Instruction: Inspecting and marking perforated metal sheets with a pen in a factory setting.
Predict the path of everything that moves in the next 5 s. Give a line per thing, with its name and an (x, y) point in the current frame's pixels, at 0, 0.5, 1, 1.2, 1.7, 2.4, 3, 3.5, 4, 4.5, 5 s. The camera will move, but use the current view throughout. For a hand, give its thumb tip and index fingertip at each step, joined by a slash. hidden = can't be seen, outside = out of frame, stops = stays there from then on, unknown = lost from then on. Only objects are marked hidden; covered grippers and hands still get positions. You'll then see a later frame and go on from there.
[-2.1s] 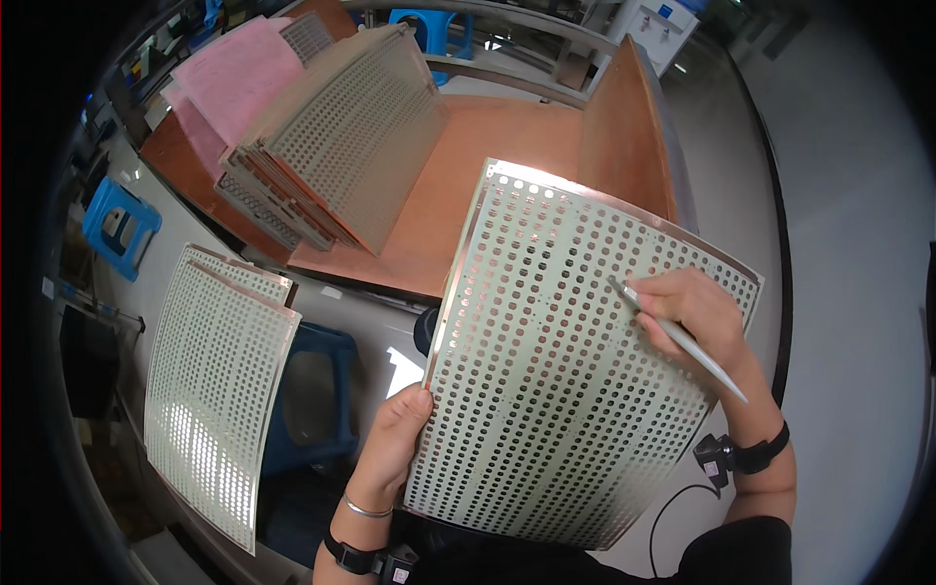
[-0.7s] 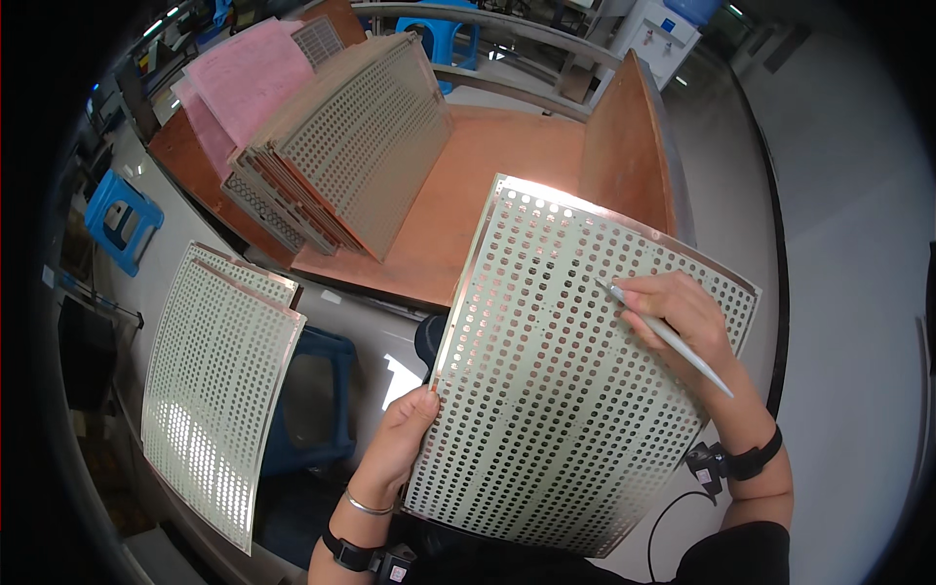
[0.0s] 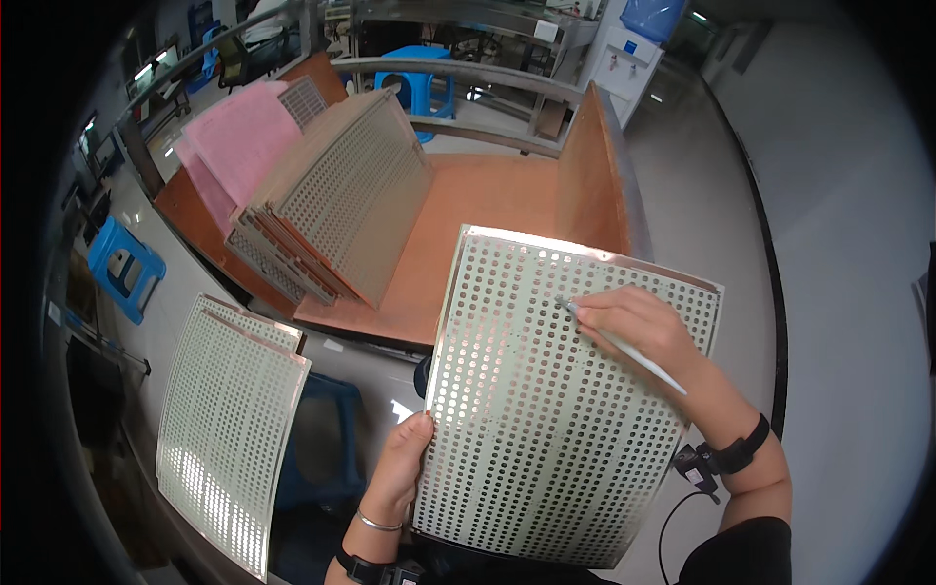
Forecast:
pale green perforated sheet: (559, 399) (512, 368) (477, 361) (469, 357) (465, 324) (464, 334) (383, 340) (451, 353) (422, 373) (433, 375) (436, 380)
white pen: (623, 345) (728, 383) (674, 433) (677, 424) (671, 341) (660, 324) (665, 351) (648, 302) (655, 342) (676, 380) (673, 391)
left hand: (426, 417)/(451, 422) (377, 411)/(401, 407) (348, 418)/(374, 412) (345, 414)/(371, 407) (321, 419)/(351, 424) (323, 416)/(347, 427) (242, 388)/(255, 376) (304, 417)/(288, 369) (299, 437)/(310, 399) (317, 426)/(330, 394) (317, 418)/(325, 387)
right hand: (588, 332)/(591, 319) (708, 356)/(696, 338) (638, 393)/(622, 401) (636, 388)/(613, 388) (621, 307)/(590, 288) (603, 289)/(570, 282) (621, 301)/(591, 284) (594, 260)/(588, 237) (603, 305)/(555, 299) (619, 344)/(584, 325) (615, 354)/(578, 328)

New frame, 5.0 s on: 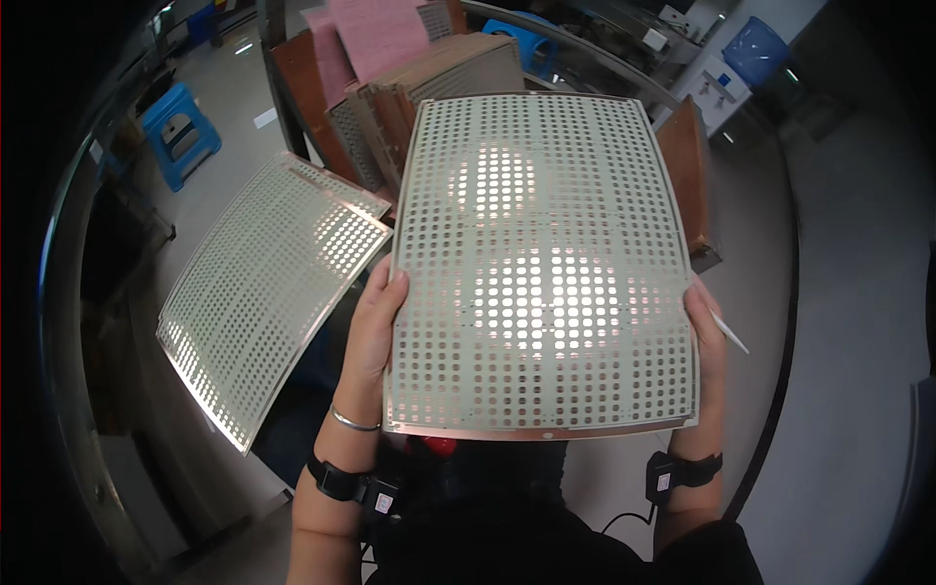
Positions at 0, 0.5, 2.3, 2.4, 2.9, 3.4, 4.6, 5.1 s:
pale green perforated sheet: (541, 260) (548, 255) (580, 231) (580, 231) (573, 230) (575, 226) (548, 230) (600, 197)
white pen: (727, 331) (724, 334) (735, 374) (734, 375) (725, 370) (704, 360) (693, 365) (704, 246)
left hand: (403, 270)/(416, 247) (403, 277)/(415, 253) (426, 316)/(429, 278) (425, 317)/(429, 280) (420, 328)/(424, 292) (437, 341)/(445, 307) (405, 311)/(410, 287) (365, 328)/(372, 302)
right hand: (690, 284)/(661, 260) (692, 290)/(666, 265) (718, 342)/(699, 312) (716, 345)/(696, 318) (706, 342)/(685, 311) (686, 334)/(670, 307) (669, 340)/(648, 313) (668, 223)/(664, 202)

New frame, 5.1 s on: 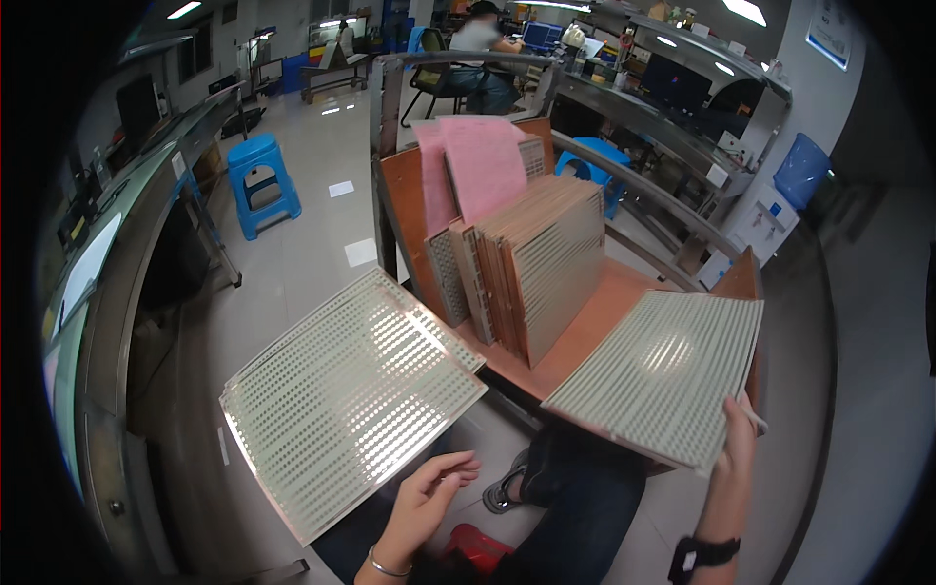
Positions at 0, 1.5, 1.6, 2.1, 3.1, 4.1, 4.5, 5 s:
pale green perforated sheet: (670, 369) (575, 285) (575, 285) (571, 260) (570, 268) stops
white pen: (752, 415) (490, 476) (517, 397) (525, 307) (586, 412) (479, 498) (514, 483) (733, 521)
pale green perforated sheet: (351, 405) (351, 405) (351, 405) (351, 405) (370, 396) (380, 420) (410, 419) (648, 411)
left hand: (457, 476)/(466, 453) (389, 524)/(385, 495) (381, 525)/(374, 496) (381, 531)/(379, 504) (348, 483)/(344, 462) (274, 453)/(263, 434) (293, 481)/(289, 464) (459, 468)/(470, 451)
right hand: (725, 397)/(723, 375) (462, 468)/(452, 452) (487, 389)/(497, 366) (503, 308)/(535, 277) (567, 405)/(558, 386) (457, 487)/(458, 468) (494, 462)/(487, 456) (739, 478)/(734, 455)

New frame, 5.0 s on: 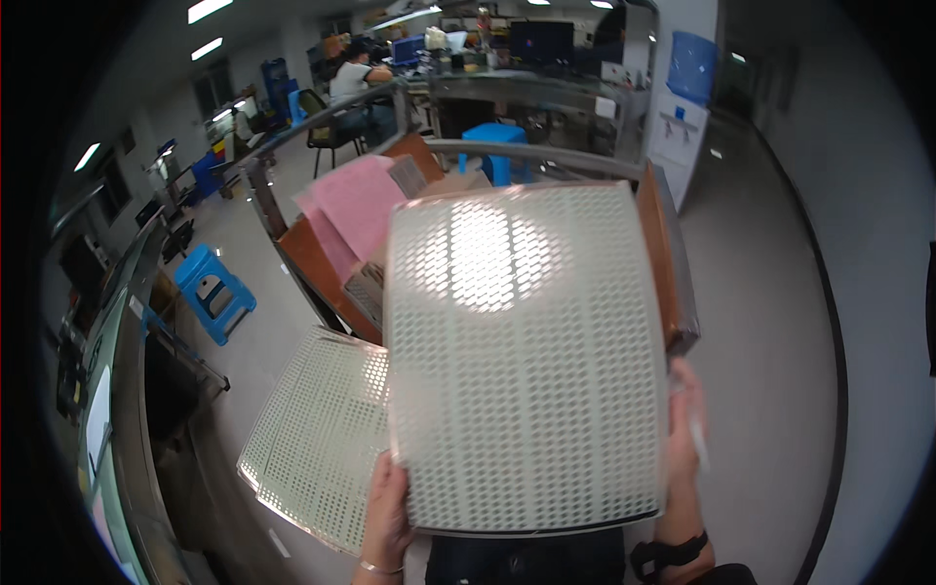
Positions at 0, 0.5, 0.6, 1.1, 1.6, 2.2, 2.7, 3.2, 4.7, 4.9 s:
white pen: (698, 439) (776, 427) (775, 420) (786, 419) (789, 420) (782, 416) (756, 424) (721, 419) (725, 379) (722, 389)
pale green perforated sheet: (524, 363) (662, 357) (660, 358) (661, 362) (662, 365) (664, 365) (609, 351) (564, 361) (546, 324) (552, 322)
left hand: (398, 463)/(409, 447) (554, 410)/(570, 406) (551, 407)/(572, 405) (543, 400)/(572, 404) (535, 401)/(560, 404) (535, 400)/(559, 401) (491, 365)/(508, 355) (425, 400)/(437, 392) (434, 385)/(442, 357) (442, 385)/(452, 355)
right hand: (682, 393)/(671, 371) (775, 398)/(774, 381) (772, 393)/(769, 376) (765, 386)/(746, 376) (767, 385)/(754, 369) (768, 383)/(753, 365) (740, 390)/(725, 379) (699, 382)/(693, 386) (689, 347)/(663, 329) (687, 352)/(667, 334)

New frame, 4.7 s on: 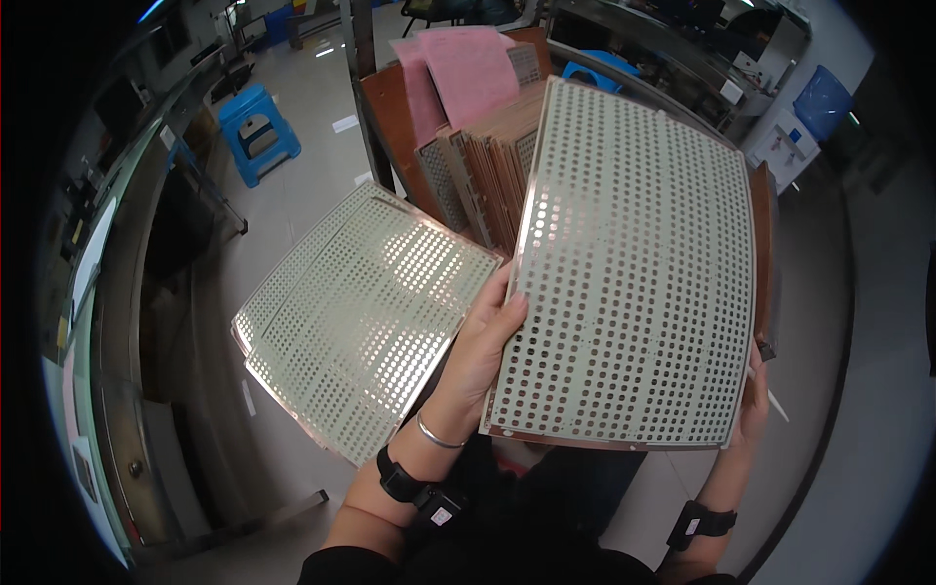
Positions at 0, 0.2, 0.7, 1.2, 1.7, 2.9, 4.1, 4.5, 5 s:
white pen: (777, 405) (772, 413) (778, 419) (774, 417) (767, 423) (747, 435) (762, 413) (769, 367) (751, 357)
pale green perforated sheet: (643, 271) (650, 271) (652, 278) (653, 280) (662, 269) (671, 267) (654, 279) (626, 200) (627, 295)
left hand: (526, 293)/(535, 262) (539, 297)/(549, 265) (529, 295)/(531, 262) (510, 297)/(511, 267) (530, 323)/(527, 284) (526, 350)/(529, 317) (483, 306)/(501, 296) (435, 259)/(447, 239) (479, 286)/(504, 266)
right hand: (761, 359)/(743, 329) (758, 363)/(746, 336) (766, 367)/(753, 339) (765, 365)/(749, 336) (756, 380)/(748, 352) (739, 401)/(733, 377) (751, 370)/(735, 346) (762, 316)/(751, 302) (729, 375)/(731, 350)

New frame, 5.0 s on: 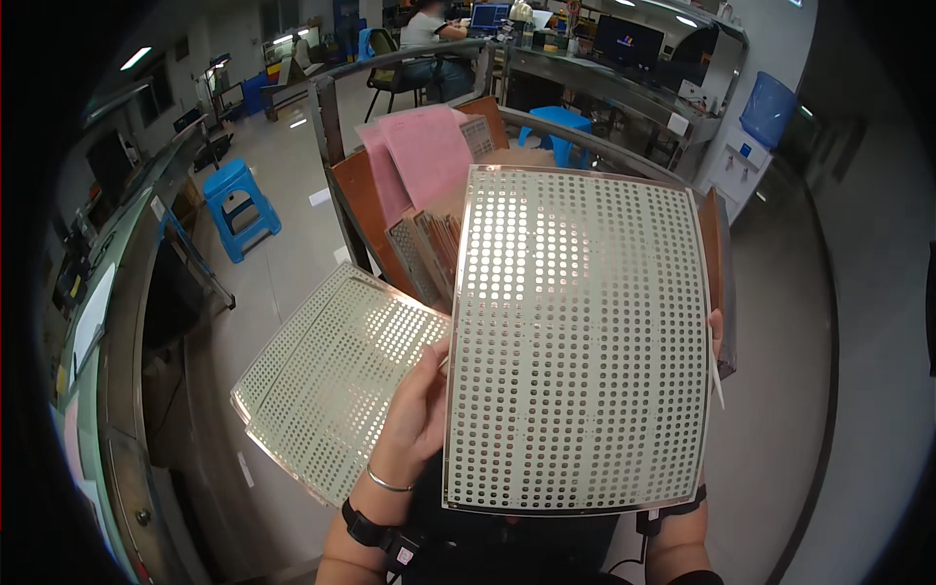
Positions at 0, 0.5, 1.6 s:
white pen: (717, 377) (716, 420) (697, 303)
pale green perforated sheet: (582, 344) (557, 342) (628, 278)
left hand: (447, 352)/(469, 333) (431, 353)/(443, 333) (348, 362)/(358, 347)
right hand: (698, 399)/(696, 375) (689, 383)/(665, 361) (673, 294)/(673, 274)

